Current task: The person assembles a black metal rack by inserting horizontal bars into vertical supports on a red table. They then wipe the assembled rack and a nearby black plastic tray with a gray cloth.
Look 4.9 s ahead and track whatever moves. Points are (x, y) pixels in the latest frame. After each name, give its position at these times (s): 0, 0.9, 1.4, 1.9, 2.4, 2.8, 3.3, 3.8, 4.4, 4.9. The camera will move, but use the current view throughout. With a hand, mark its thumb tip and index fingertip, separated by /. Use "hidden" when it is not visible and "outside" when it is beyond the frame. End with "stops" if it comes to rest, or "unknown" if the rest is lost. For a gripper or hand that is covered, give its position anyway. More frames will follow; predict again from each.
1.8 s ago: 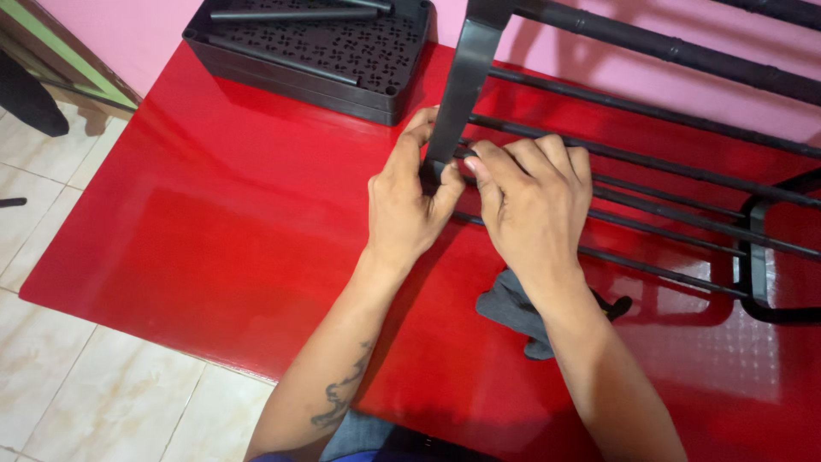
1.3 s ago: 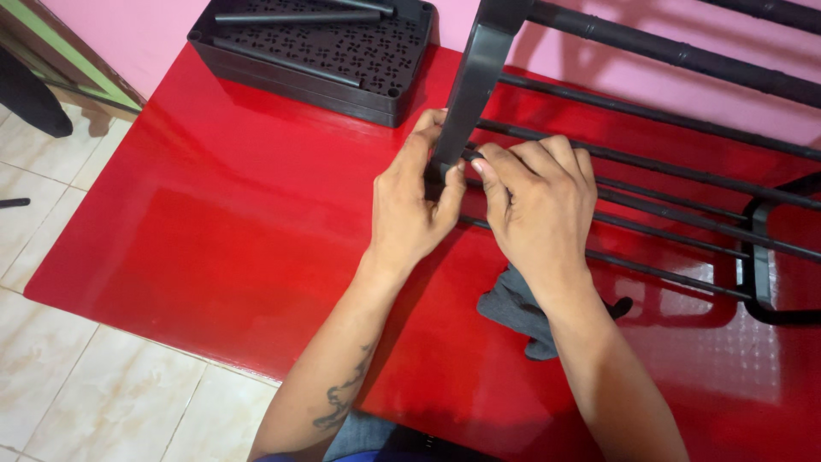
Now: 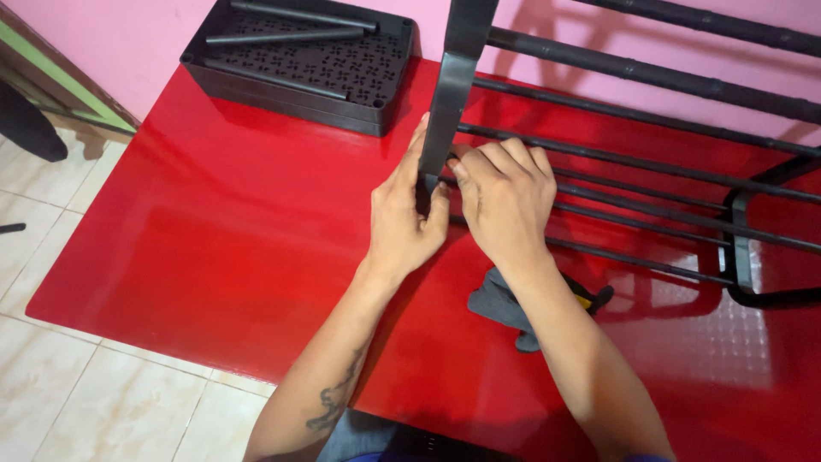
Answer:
black metal rack: (641, 148) (686, 137) (638, 132) (627, 133) (628, 128) (625, 120) (648, 120) (647, 123) (645, 132) (658, 137)
left hand: (431, 192)/(431, 122) (507, 213)/(467, 181) (791, 264)/outside (604, 233)/(595, 173) (428, 173)/(384, 130) (435, 172)/(396, 117) (382, 152)/(382, 110) (436, 104)/(448, 75) (466, 97)/(443, 82) (452, 96)/(453, 100)
right hand: (456, 163)/(459, 156) outside outside outside (814, 241)/(819, 228) (791, 236)/(811, 218) (724, 229)/(741, 231) (469, 112)/(471, 86) (475, 111)/(462, 102) (475, 110)/(472, 102)

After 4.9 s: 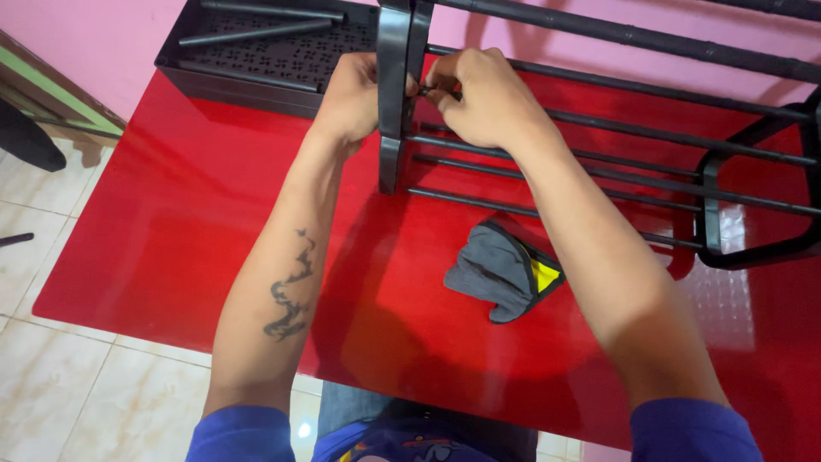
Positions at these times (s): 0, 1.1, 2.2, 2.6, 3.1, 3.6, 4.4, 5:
left hand: (413, 81)/(415, 86) (408, 81)/(405, 86) (400, 72)/(415, 85) (401, 69)/(416, 86) (403, 71)/(408, 84) (406, 78)/(422, 90) (421, 117)/(431, 78) (420, 79)/(423, 92)
right hand: (436, 94)/(433, 87) (477, 64)/(469, 38) (464, 57)/(467, 48) (442, 79)/(467, 65) (471, 60)/(466, 44) stops

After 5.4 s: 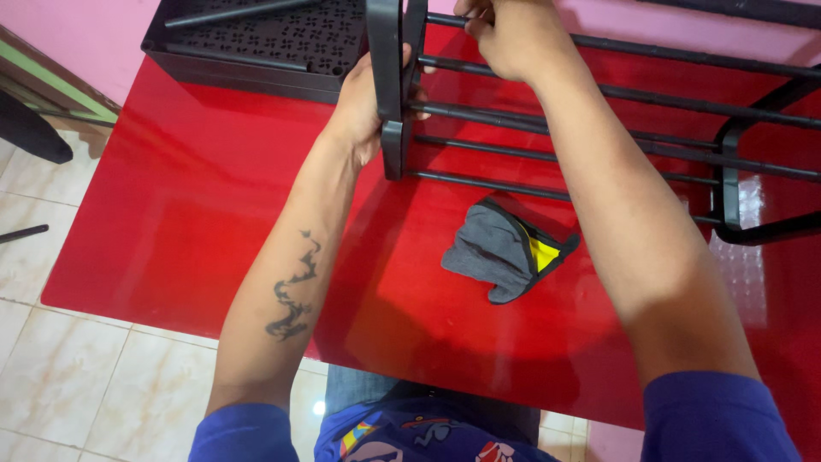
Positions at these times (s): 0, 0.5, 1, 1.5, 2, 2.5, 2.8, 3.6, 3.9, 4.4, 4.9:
black metal rack: (622, 83) (614, 83) (594, 93) (599, 91) (607, 86) (608, 88) (613, 88) (615, 80) (618, 82) (615, 85) (619, 93)
left hand: (404, 42)/(419, 61) (332, 51)/(382, 30) (397, 144)/(375, 100) (413, 145)/(381, 97) (404, 140)/(379, 94) (403, 140)/(388, 97) (406, 152)/(379, 86) (414, 142)/(415, 122) (423, 139)/(420, 118) (428, 134)/(419, 107) (414, 154)/(397, 71)
right hand: (474, 22)/(468, 13) (461, 107)/(474, 85) (445, 141)/(452, 130) (441, 140)/(454, 131) (440, 139)/(452, 136) (438, 137)/(451, 133) (440, 130)/(455, 137) (439, 124)/(444, 131) (431, 116)/(444, 132) (463, 77)/(473, 89) (462, 93)/(459, 93)

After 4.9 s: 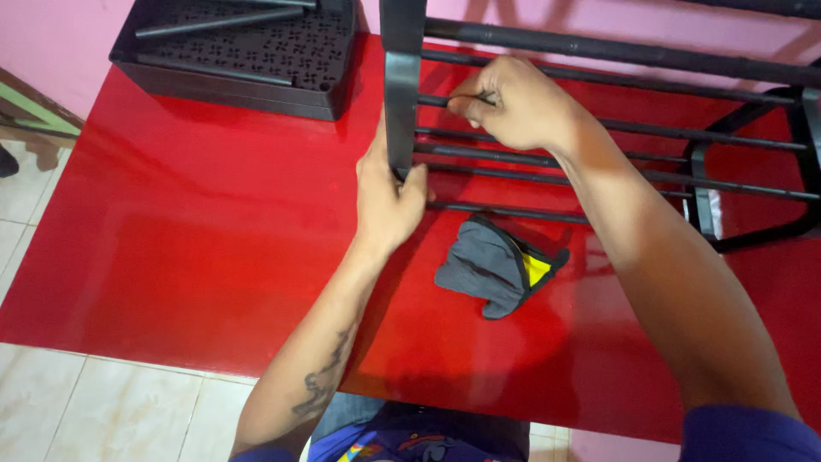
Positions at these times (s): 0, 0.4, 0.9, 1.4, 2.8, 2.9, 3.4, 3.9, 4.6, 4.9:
black metal rack: (609, 110) (613, 107) (616, 101) (630, 115) (584, 100) (593, 97) (599, 100) (650, 103) (725, 113) (765, 114)
left hand: (410, 169)/(393, 86) (375, 148)/(399, 87) (420, 77)/(427, 82) (429, 97)/(429, 96) (748, 213)/(755, 188) (749, 219)/(750, 198) (751, 220)/(770, 196) (468, 143)/(393, 106) (527, 160)/(522, 140) (537, 176)/(530, 139)
right hand: (455, 107)/(452, 107) (460, 101)/(463, 111) (469, 49)/(465, 59) (481, 58)/(462, 64) (769, 211)/(790, 187) (783, 216)/(806, 190) (784, 223)/(809, 198) outside (810, 254)/outside (766, 215)/(719, 197)

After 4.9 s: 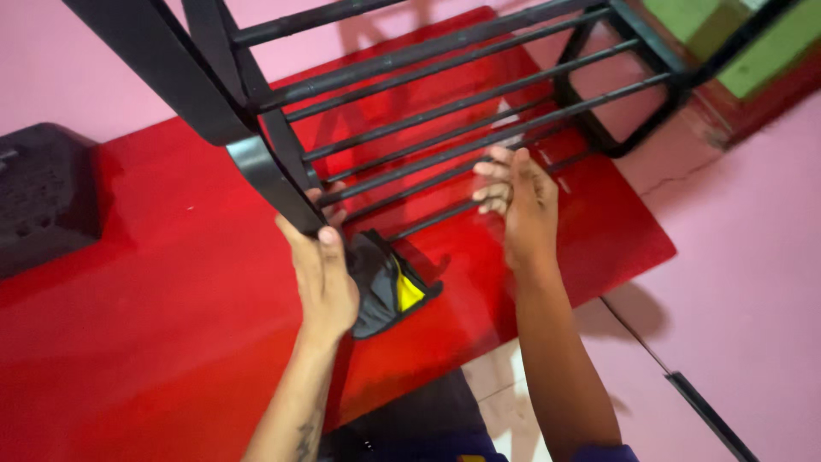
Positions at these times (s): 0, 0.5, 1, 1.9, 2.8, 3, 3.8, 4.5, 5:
black metal rack: (468, 87) (455, 101) (452, 108) (424, 118) (374, 149) (375, 142) (370, 145) (377, 133) (381, 131)
gray and yellow cloth: (385, 285) (385, 285) (385, 285) (343, 328) (347, 347) stops
left hand: (326, 235)/(312, 196) (261, 253)/(254, 183) (252, 240)/(247, 172) (323, 256)/(309, 253) (262, 275)/(254, 268) (276, 282)/(252, 268) (267, 278)/(245, 269) (268, 249)/(244, 246) (264, 244)/(250, 241)
right hand: (525, 154)/(493, 152) (457, 163)/(427, 166) (452, 170)/(426, 175) (337, 325)/(332, 286) (304, 276)/(292, 253) (299, 274)/(291, 259) (291, 264)/(286, 256) (300, 229)/(299, 226) (304, 217)/(301, 212)

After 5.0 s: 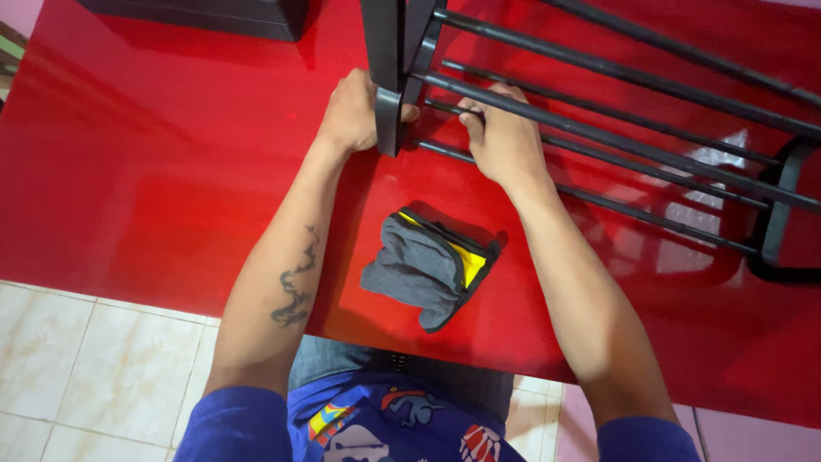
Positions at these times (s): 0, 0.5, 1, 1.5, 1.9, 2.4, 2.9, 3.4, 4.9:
black metal rack: (622, 67) (625, 64) (624, 72) (625, 64) (618, 74) (652, 83) (650, 81) (642, 78) (662, 80)
left hand: (412, 117)/(400, 106) (418, 114)/(401, 115) (416, 121)/(407, 68) (417, 121)/(404, 109) (420, 130)/(412, 65) (415, 133)/(417, 110) (419, 111)/(420, 93) (423, 115)/(424, 98) (426, 113)/(428, 102)
right hand: (466, 114)/(466, 107) (459, 115)/(459, 108) (494, 97)/(490, 84) (497, 95)/(489, 74) (492, 94)/(491, 76) (493, 91)/(495, 71) (489, 96)/(493, 78) (472, 116)/(487, 94) (504, 88)/(496, 89)

